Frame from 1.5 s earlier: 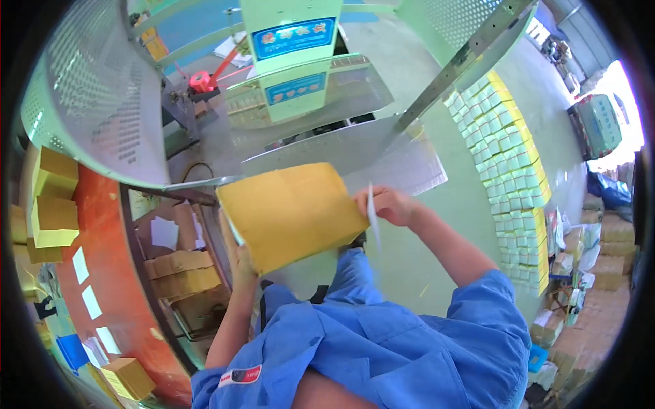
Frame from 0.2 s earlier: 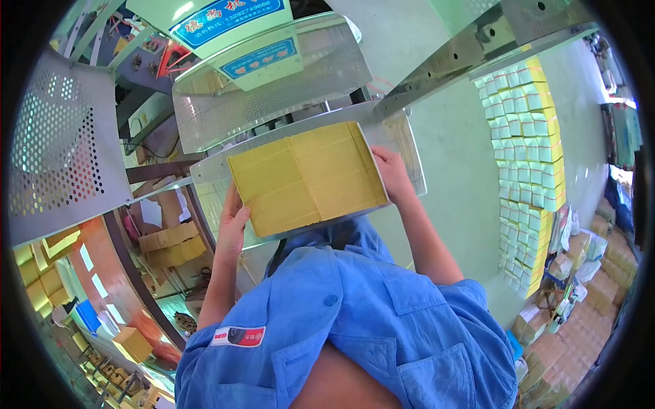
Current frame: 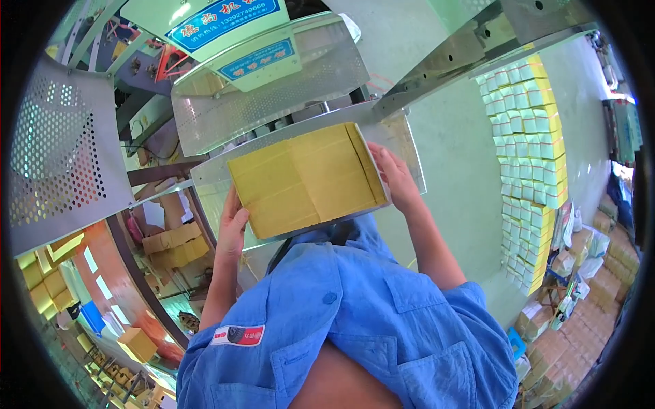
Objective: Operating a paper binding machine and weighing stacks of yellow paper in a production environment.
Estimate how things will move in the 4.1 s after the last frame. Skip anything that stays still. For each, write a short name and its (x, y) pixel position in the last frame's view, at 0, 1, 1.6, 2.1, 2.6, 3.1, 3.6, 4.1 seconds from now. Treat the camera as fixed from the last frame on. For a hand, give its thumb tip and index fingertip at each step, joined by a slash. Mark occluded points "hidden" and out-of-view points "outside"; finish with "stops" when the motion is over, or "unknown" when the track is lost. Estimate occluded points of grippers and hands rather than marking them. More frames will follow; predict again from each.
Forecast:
stack of yellow paper: (306, 180) (299, 181) (326, 127) (321, 128) (333, 123) (325, 124) (319, 123) (310, 172)
left hand: (247, 210)/(239, 182) (243, 189)/(257, 186) (274, 166)/(278, 151) (273, 160)/(280, 145) (286, 158)/(279, 136) (278, 159)/(276, 141) (256, 163)/(261, 147) (239, 187)/(257, 184)
right hand: (375, 154)/(367, 147) (358, 154)/(348, 146) (399, 135)/(399, 120) (330, 134)/(326, 88) (282, 165)/(258, 116) (339, 161)/(328, 125) (384, 140)/(382, 126) (371, 144)/(366, 149)

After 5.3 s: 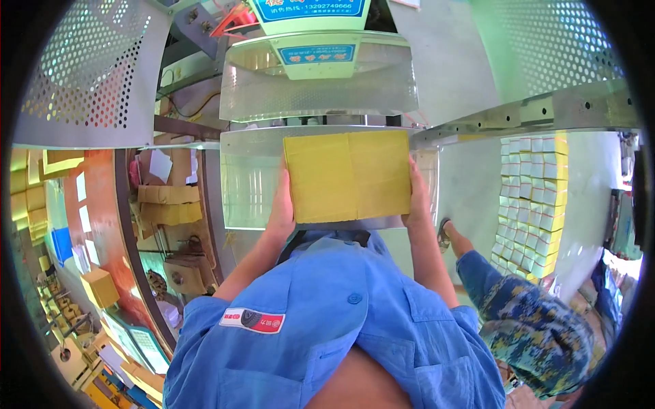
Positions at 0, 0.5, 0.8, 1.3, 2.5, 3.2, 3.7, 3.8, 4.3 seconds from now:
stack of yellow paper: (347, 176) (349, 123) (360, 115) (368, 114) (351, 160) (350, 171) (318, 161) (333, 181) (473, 299)
left hand: (282, 171)/(299, 157) (305, 121)/(310, 107) (317, 118)/(313, 101) (319, 115)/(317, 103) (287, 148)/(298, 150) (284, 164)/(282, 162) (273, 144)/(281, 145) (279, 157)/(288, 158) (459, 228)/(456, 228)
right hand: (412, 165)/(401, 153) (414, 120)/(399, 110) (416, 116)/(402, 107) (416, 112)/(403, 106) (403, 154)/(388, 145) (396, 166)/(394, 161) (368, 147)/(365, 144) (383, 170)/(377, 166) (476, 293)/(474, 284)

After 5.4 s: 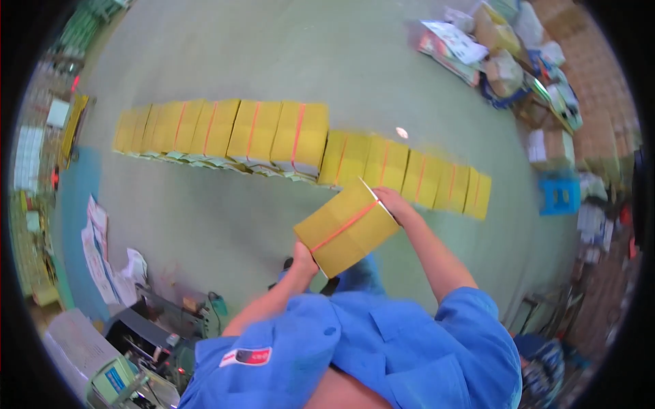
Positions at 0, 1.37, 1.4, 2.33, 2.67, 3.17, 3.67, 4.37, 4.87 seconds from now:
stack of yellow paper: (346, 228) (350, 159) (351, 158) (349, 159) (349, 159) hidden hidden hidden hidden
left hand: (306, 225)/(321, 220) (323, 194)/(335, 197) (323, 192)/(335, 193) (328, 248)/(336, 249) (345, 341)/(346, 347) (350, 388)/(351, 383) (354, 393)/(355, 386) outside outside
right hand: (373, 188)/(367, 190) (354, 119)/(355, 125) (355, 117)/(356, 123) (395, 115)/(397, 120) (403, 189)/(406, 190) (287, 273)/(283, 272) (229, 344)/(232, 342) outside outside

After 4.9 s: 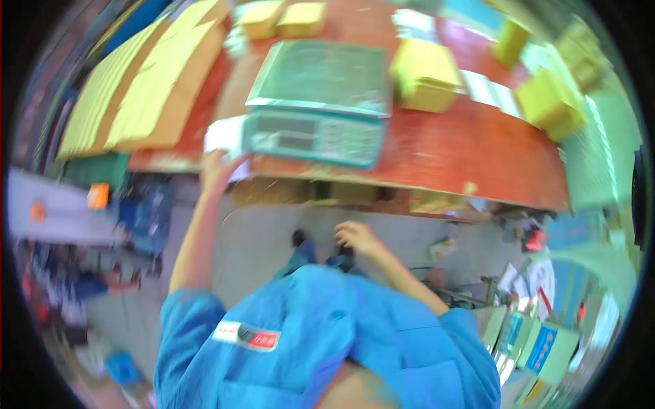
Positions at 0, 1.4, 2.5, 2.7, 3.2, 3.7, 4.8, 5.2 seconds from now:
stack of yellow paper: (549, 103) (549, 103) (531, 103) (536, 107) (537, 162) (530, 167) (524, 165) (515, 163)
white paper sheet: (225, 137) (196, 118) (536, 135) (533, 140) (518, 213) (547, 239) (542, 156) (543, 152)
left hand: (241, 160)/(225, 157) (189, 165)/(195, 157) (540, 82)/(539, 82) (554, 93)/(542, 84) (557, 155)/(550, 138) (557, 149)/(557, 129) (545, 145)/(550, 140) (538, 137)/(545, 136)
right hand: (339, 234)/(334, 232) (226, 147)/(229, 133) (538, 141)/(536, 134) (537, 140)/(535, 128) (518, 206)/(513, 210) (551, 241)/(550, 235) (563, 206)/(567, 203) (499, 206)/(491, 202)

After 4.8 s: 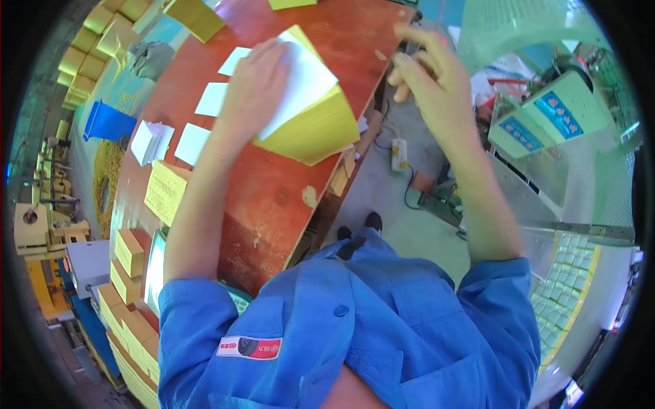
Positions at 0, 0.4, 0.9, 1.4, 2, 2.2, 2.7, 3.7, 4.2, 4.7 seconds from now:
stack of yellow paper: (307, 107) (331, 96) (328, 126) (428, 195) (576, 247) (571, 243) (573, 241) (580, 236) (585, 231) (604, 228)
white paper sheet: (297, 82) (274, 94) (245, 133) (275, 195) hidden hidden hidden hidden hidden hidden
left hand: (285, 65)/(285, 45) (268, 78)/(276, 56) (248, 115)/(258, 87) (304, 158)/(322, 148) (504, 224)/(507, 204) (498, 217)/(494, 206) (501, 209)/(501, 208) (515, 211)/(511, 207) (508, 227)/(508, 219) (524, 218)/(523, 208)
right hand: (394, 68)/(395, 48) (362, 133)/(353, 140) (361, 146)/(349, 159) (453, 201)/(444, 189) (553, 251)/(551, 238) (554, 246)/(548, 236) (555, 236)/(548, 232) (557, 234)/(554, 224) (559, 245)/(565, 234) (580, 239)/(589, 225)

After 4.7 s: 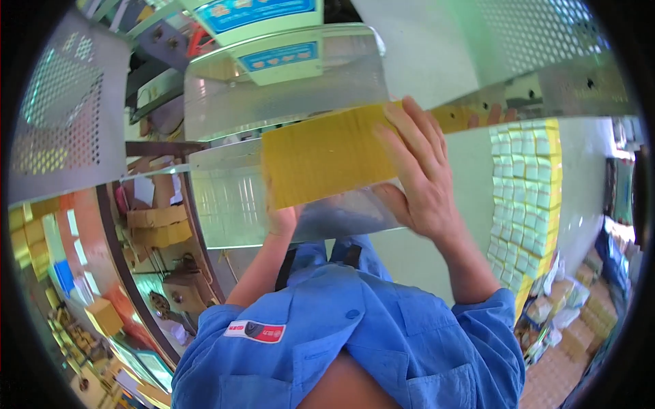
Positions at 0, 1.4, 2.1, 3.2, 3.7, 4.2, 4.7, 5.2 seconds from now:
stack of yellow paper: (336, 153) (346, 151) (340, 139) (319, 176) (323, 175) (327, 126) (325, 121) (327, 118)
left hand: (279, 182)/(283, 162) (289, 173)/(290, 151) (278, 175)/(276, 158) (259, 185)/(260, 171) (256, 189)/(260, 172) (265, 140)/(265, 117) (274, 138)/(269, 116) (279, 130)/(280, 114)
right hand: (386, 161)/(393, 119) (319, 180)/(298, 132) (388, 171)/(393, 151) (373, 159)/(368, 138) (386, 158)/(384, 133) (390, 119)/(389, 94) (382, 114)/(379, 92) (379, 107)/(369, 100)

